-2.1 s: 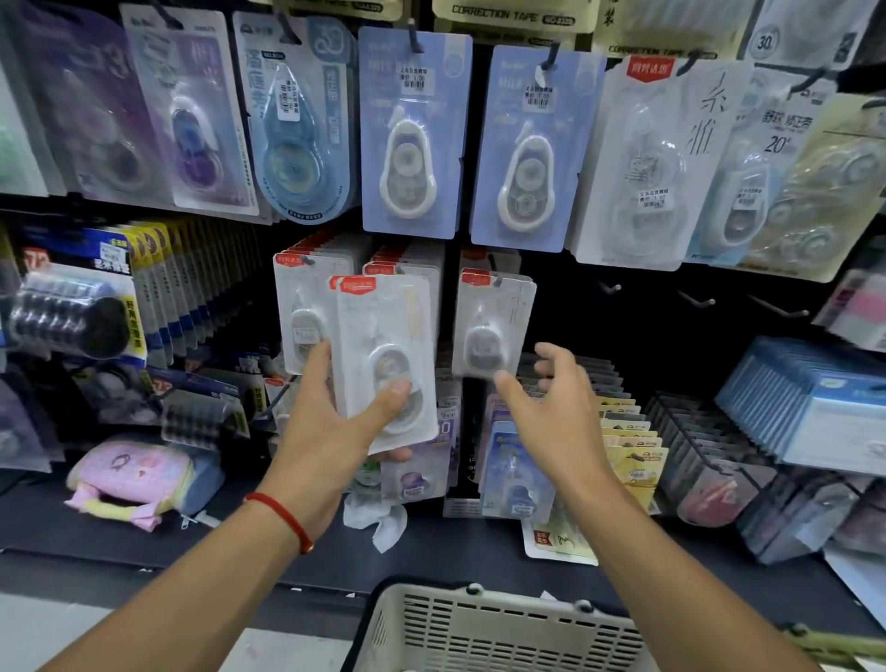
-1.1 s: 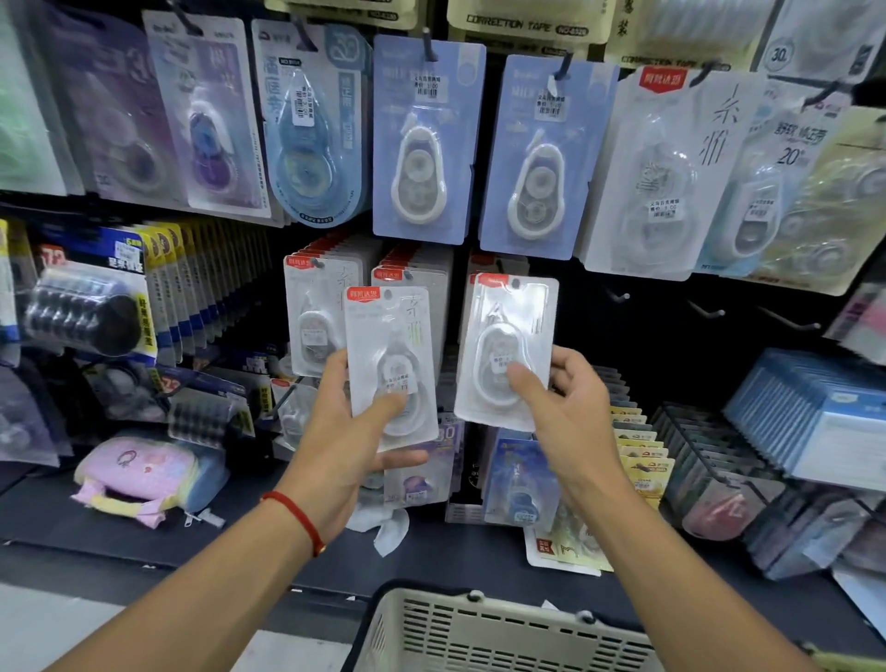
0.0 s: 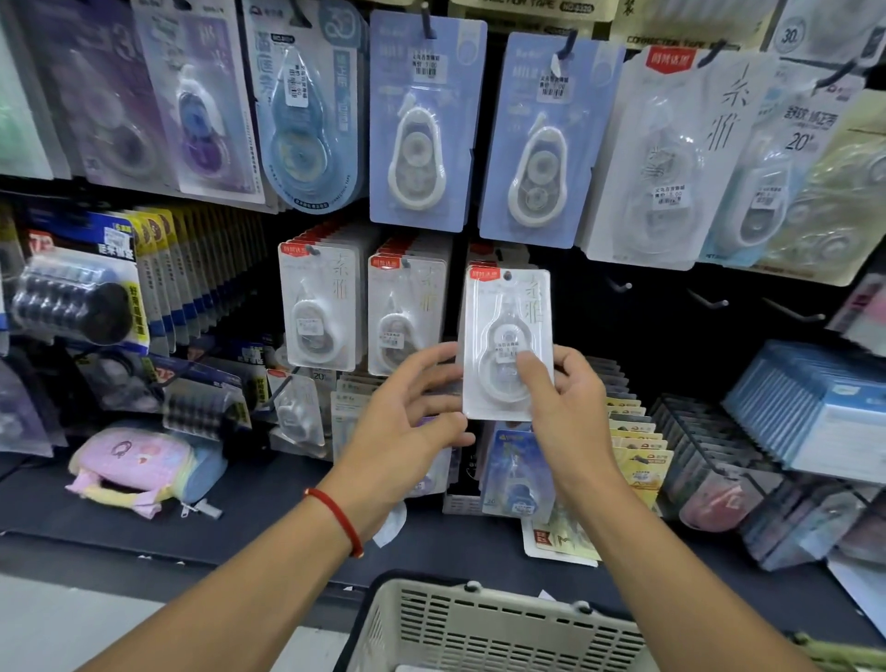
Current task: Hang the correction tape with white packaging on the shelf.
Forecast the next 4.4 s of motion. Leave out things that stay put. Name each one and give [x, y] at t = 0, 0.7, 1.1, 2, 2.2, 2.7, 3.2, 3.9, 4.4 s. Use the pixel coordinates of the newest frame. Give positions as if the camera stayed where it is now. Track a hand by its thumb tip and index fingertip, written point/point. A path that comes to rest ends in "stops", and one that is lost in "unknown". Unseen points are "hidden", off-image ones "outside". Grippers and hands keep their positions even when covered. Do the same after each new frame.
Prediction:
white correction tape pack: [507, 344] [495, 302] [488, 337] stops
left hand: [456, 417]/[461, 348] [421, 420]/[427, 347] [410, 444]/[431, 395] outside outside outside outside outside outside/[404, 661]
right hand: [520, 351]/[523, 351] [491, 388]/[488, 323] [500, 415]/[483, 390] outside outside [478, 647]/[463, 663] outside outside/[515, 644] outside

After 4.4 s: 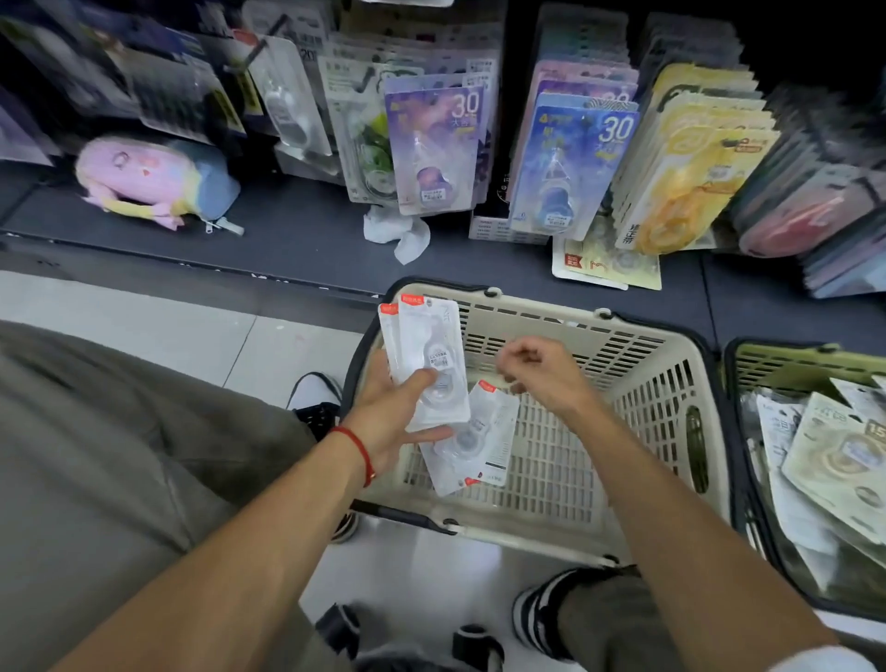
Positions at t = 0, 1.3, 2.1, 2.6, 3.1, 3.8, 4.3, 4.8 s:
white correction tape pack: [399, 363] [399, 369] [366, 347] [338, 314] [380, 333] hidden hidden hidden
white correction tape pack: [435, 360] [422, 369] [391, 353] [355, 327] [396, 341] outside outside outside
white correction tape pack: [482, 430] [463, 371] [424, 358] [378, 344] [420, 358] outside outside outside
white correction tape pack: hidden [568, 346] [442, 340] [400, 332] [441, 351] outside outside outside
white correction tape pack: [450, 468] [450, 468] [450, 468] [456, 452] [532, 400] outside outside outside
left hand: [439, 375]/[423, 340] [469, 389]/[439, 352] [442, 363]/[416, 339] [403, 369]/[361, 325] [446, 387]/[403, 343] outside outside outside
right hand: [496, 360]/[496, 366] [579, 342]/[578, 317] [494, 333]/[493, 311] [471, 442]/[434, 416] [524, 403]/[535, 390] outside outside outside

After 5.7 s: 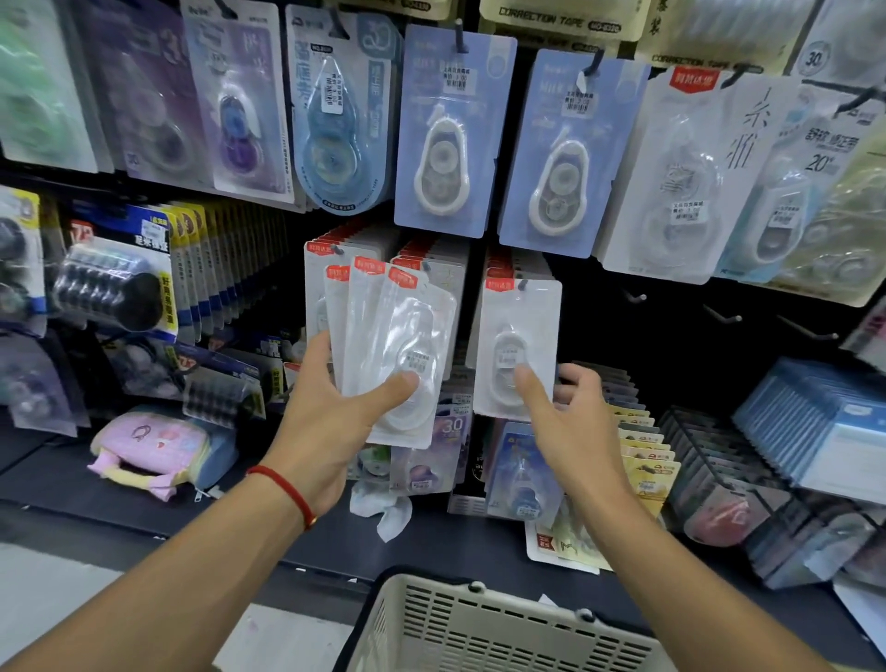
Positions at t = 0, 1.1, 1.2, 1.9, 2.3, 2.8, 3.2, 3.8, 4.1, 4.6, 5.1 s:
white correction tape pack: [338, 321] [372, 341] [380, 346] [404, 368] [403, 365] [416, 360] [398, 331] [334, 309] stops
white correction tape pack: [364, 330] [421, 359] [432, 364] [514, 348] [507, 329] stops
white correction tape pack: [408, 356] [516, 334] [516, 334] hidden hidden hidden hidden hidden hidden hidden hidden
beige shopping basket: [505, 637] [505, 637] [505, 637] [505, 637] [505, 637] [505, 637] [505, 637] [505, 637] [505, 637] [505, 637] outside
left hand: [417, 384]/[375, 332] [420, 372]/[401, 348] [430, 379]/[410, 350] [410, 369]/[408, 348] [405, 367]/[405, 347] [410, 373]/[402, 353] [372, 345]/[351, 306] [292, 320]/[292, 301] [306, 342]/[296, 304] [352, 390]/[354, 328] outside/[395, 601]
right hand: [523, 367]/[549, 368] [525, 370]/[554, 353] [501, 382]/[518, 345] [529, 345]/[535, 330] [492, 403]/[484, 354] [451, 396]/[452, 364] [405, 355]/[419, 331] [328, 321]/[330, 323] [392, 363]/[398, 329] [523, 480]/[508, 431] outside/[683, 653]

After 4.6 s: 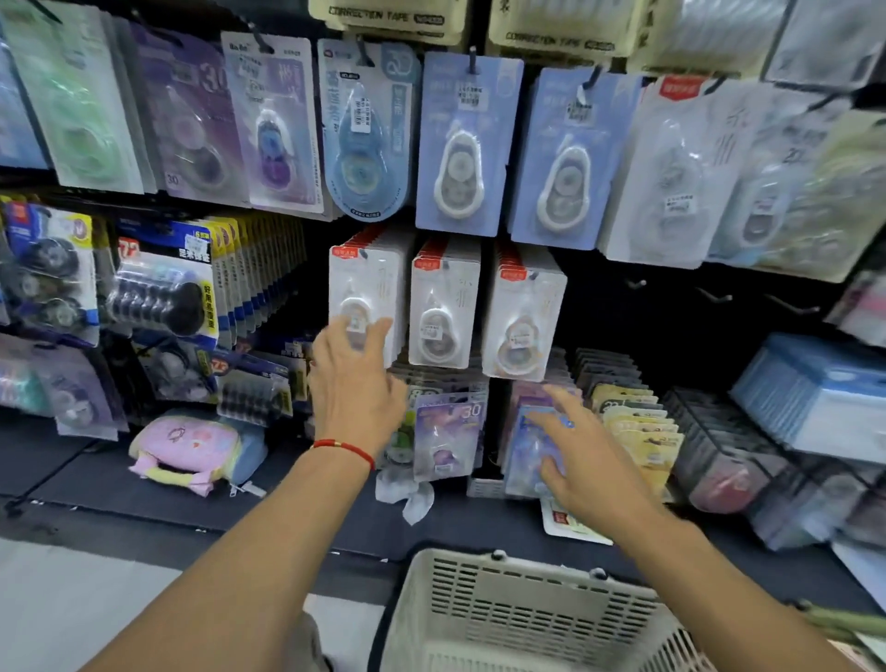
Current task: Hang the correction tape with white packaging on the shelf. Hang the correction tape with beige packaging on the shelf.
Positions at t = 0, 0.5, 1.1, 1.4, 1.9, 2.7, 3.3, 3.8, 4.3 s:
beige shopping basket: [533, 623] outside outside outside outside stops
green shopping basket: [847, 637] [847, 637] [847, 637] [847, 637] outside outside outside stops
left hand: [386, 380]/[384, 324] [433, 653]/[429, 573] outside/[447, 616] outside outside outside outside outside outside/[705, 670]
right hand: [543, 453]/[527, 411] [684, 659]/[696, 609] outside/[707, 648] outside/[670, 658] outside outside outside outside outside

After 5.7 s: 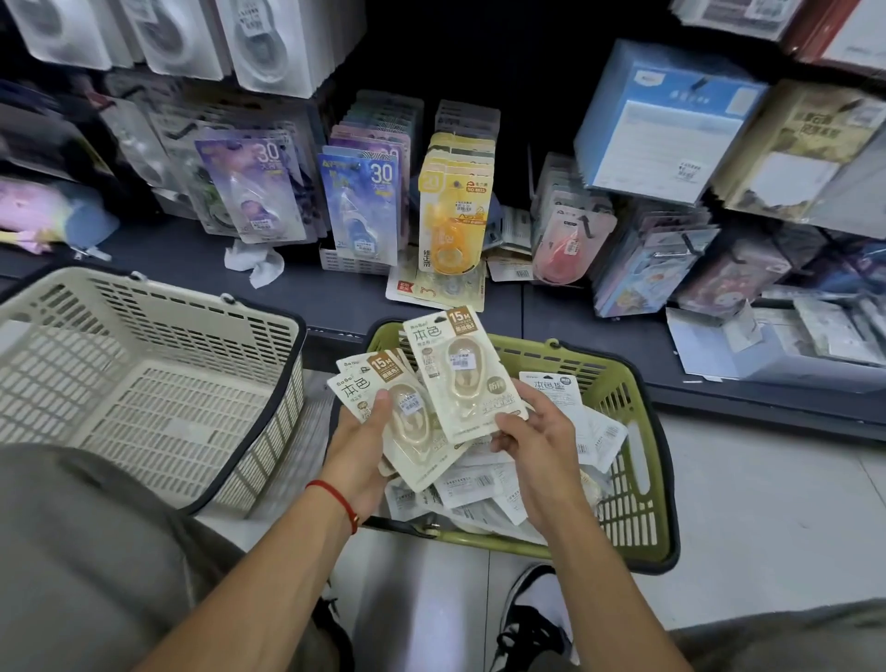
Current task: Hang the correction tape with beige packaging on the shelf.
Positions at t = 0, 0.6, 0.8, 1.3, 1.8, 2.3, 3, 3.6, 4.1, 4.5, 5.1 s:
beige correction tape pack: [367, 416] [393, 396] [402, 403] [403, 281] outside outside outside outside outside outside outside
beige correction tape pack: [404, 420] [408, 411] [409, 411] [403, 305] [337, 96] [169, 41] [246, 80] [234, 84] [277, 79] [325, 54] [371, 1]
beige correction tape pack: [464, 371] [443, 396] [447, 397] [449, 318] [361, 65] [217, 9] outside outside outside outside hidden
beige correction tape pack: [556, 409] [545, 415] [557, 414] [575, 314] [417, 84] outside outside hidden hidden hidden hidden
left hand: [390, 390]/[397, 380] [438, 414]/[412, 374] [439, 410]/[417, 379] [444, 333]/[400, 282] [362, 108]/[290, 50] [253, 62]/outside [295, 82]/[202, 14] [257, 76]/outside [293, 61]/outside [276, 69]/[205, 1] [239, 47]/outside
right hand: [495, 421]/[501, 382] [529, 461]/[549, 407] [534, 444]/[551, 412] [581, 380]/[599, 339] [438, 81]/[434, 92] outside/[403, 9] [349, 51]/[362, 67] outside/[405, 5] [310, 73]/[313, 123] [347, 46]/[349, 58] [392, 12]/outside

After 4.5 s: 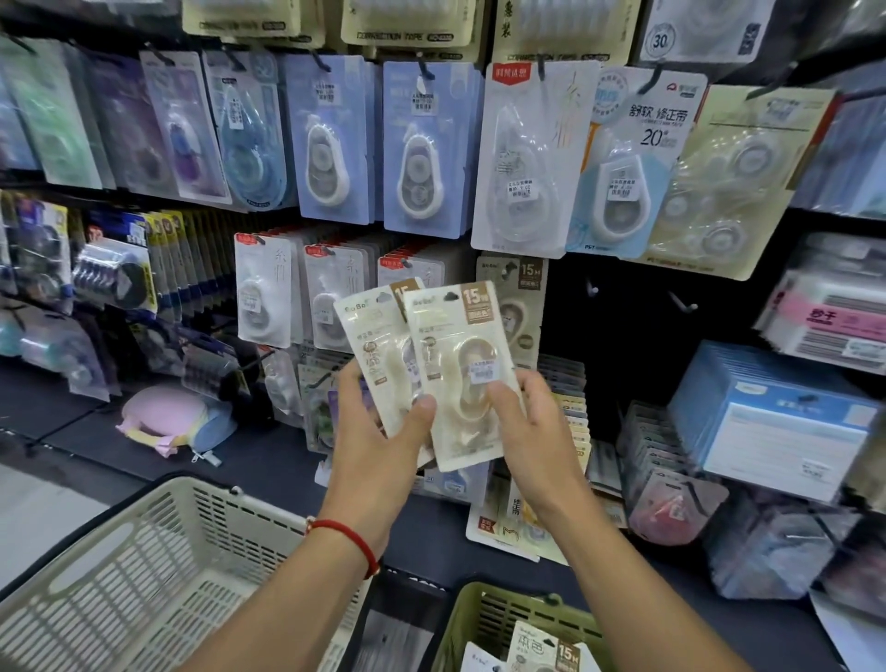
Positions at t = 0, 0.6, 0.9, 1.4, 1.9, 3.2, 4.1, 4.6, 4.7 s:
beige correction tape pack: [383, 363] [383, 361] [423, 375] [500, 347] [499, 332] [537, 357] stops
beige correction tape pack: [464, 374] [501, 334] [509, 310] hidden hidden hidden hidden hidden hidden
beige correction tape pack: [544, 650] [544, 650] [544, 650] [544, 650] [544, 650] outside outside [422, 664] [412, 657]
left hand: [428, 393]/[389, 353] [405, 382]/[366, 343] [434, 395]/[402, 355] [469, 432]/[450, 368] [455, 400]/[449, 347] outside outside outside outside
right hand: [489, 382]/[483, 379] [521, 349]/[522, 336] [486, 388]/[494, 367] [506, 364]/[521, 360] [515, 364]/[544, 333] outside outside outside outside

